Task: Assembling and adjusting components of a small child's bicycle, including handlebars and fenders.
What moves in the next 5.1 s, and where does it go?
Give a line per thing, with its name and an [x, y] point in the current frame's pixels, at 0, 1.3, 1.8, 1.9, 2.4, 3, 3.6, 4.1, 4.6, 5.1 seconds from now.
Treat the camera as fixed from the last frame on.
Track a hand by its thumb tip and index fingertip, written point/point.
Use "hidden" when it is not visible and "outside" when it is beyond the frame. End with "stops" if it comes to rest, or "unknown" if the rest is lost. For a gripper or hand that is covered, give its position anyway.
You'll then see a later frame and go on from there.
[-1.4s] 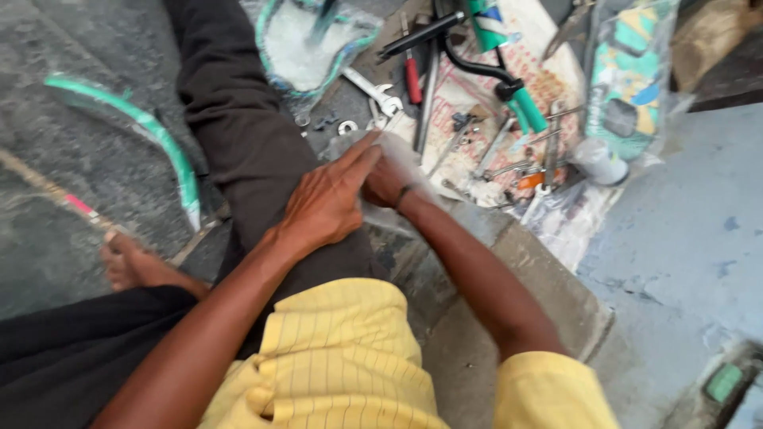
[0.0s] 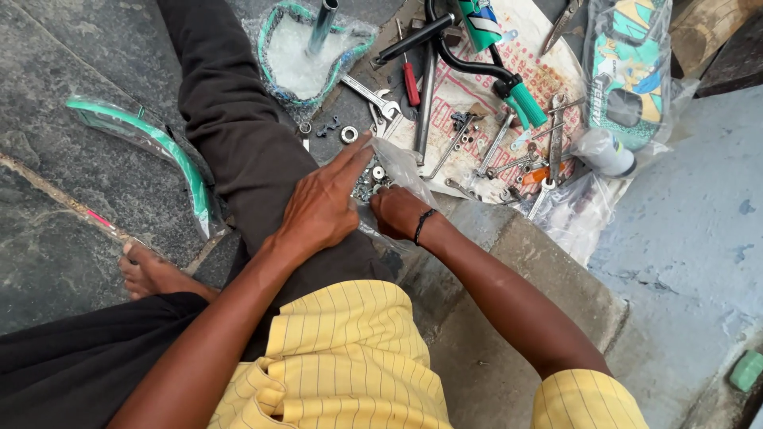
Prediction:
right hand: [382, 213]/[384, 208] [378, 179]/[372, 164] [372, 181]/[369, 175] [370, 187]/[367, 182] [378, 200]/[372, 194] [367, 188]/[357, 176] [350, 168]/[350, 157] [341, 167]/[341, 160] stops

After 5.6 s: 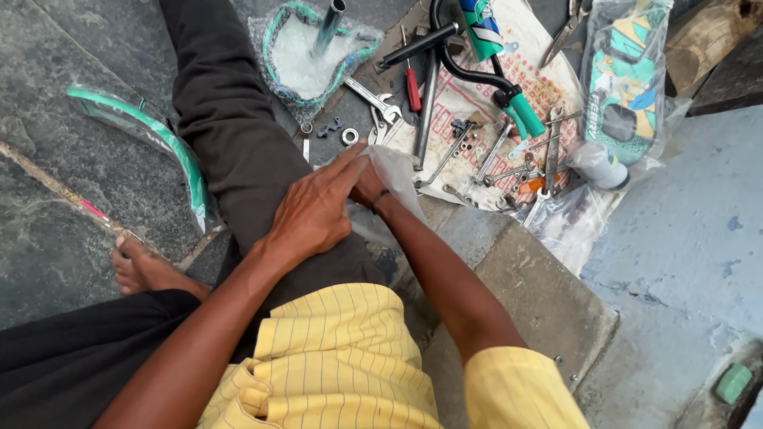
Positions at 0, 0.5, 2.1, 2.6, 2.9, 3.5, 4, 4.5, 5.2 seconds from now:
clear plastic bag of nuts and bolts: [381, 191] [384, 197] outside stops
small silver bolt: hidden hidden hidden hidden hidden [206, 231] hidden hidden [220, 243]
left hand: [333, 207]/[364, 155] [341, 202]/[365, 152] [205, 232]/[222, 212] [234, 228]/[245, 225] [213, 223]/[219, 215] [169, 224]/[186, 211] [189, 228]/[201, 214] [197, 219]/[218, 238] [200, 235]/[215, 241]
right hand: [340, 175]/[340, 165] [430, 227]/[434, 223] [364, 116]/[356, 94] [252, 233]/[217, 175] [230, 244]/[213, 208] [211, 238]/[216, 231] [201, 252]/[205, 249] [207, 254]/[211, 253] [227, 242]/[228, 241]

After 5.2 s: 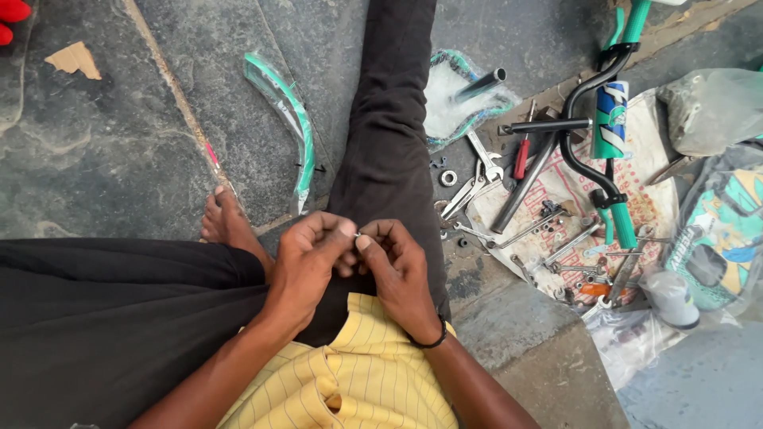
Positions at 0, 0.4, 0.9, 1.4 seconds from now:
green fender in plastic wrap: [296, 124] [296, 124] [290, 123] [433, 231]
small silver bolt: [358, 236] [389, 211] [433, 266] hidden
left hand: [350, 224]/[354, 233] [306, 165]/[288, 157] [306, 162]/[303, 148] [415, 293]/[417, 275]
right hand: [365, 238]/[361, 236] [402, 219]/[394, 218] [444, 263]/[434, 255] [429, 316]/[436, 308]

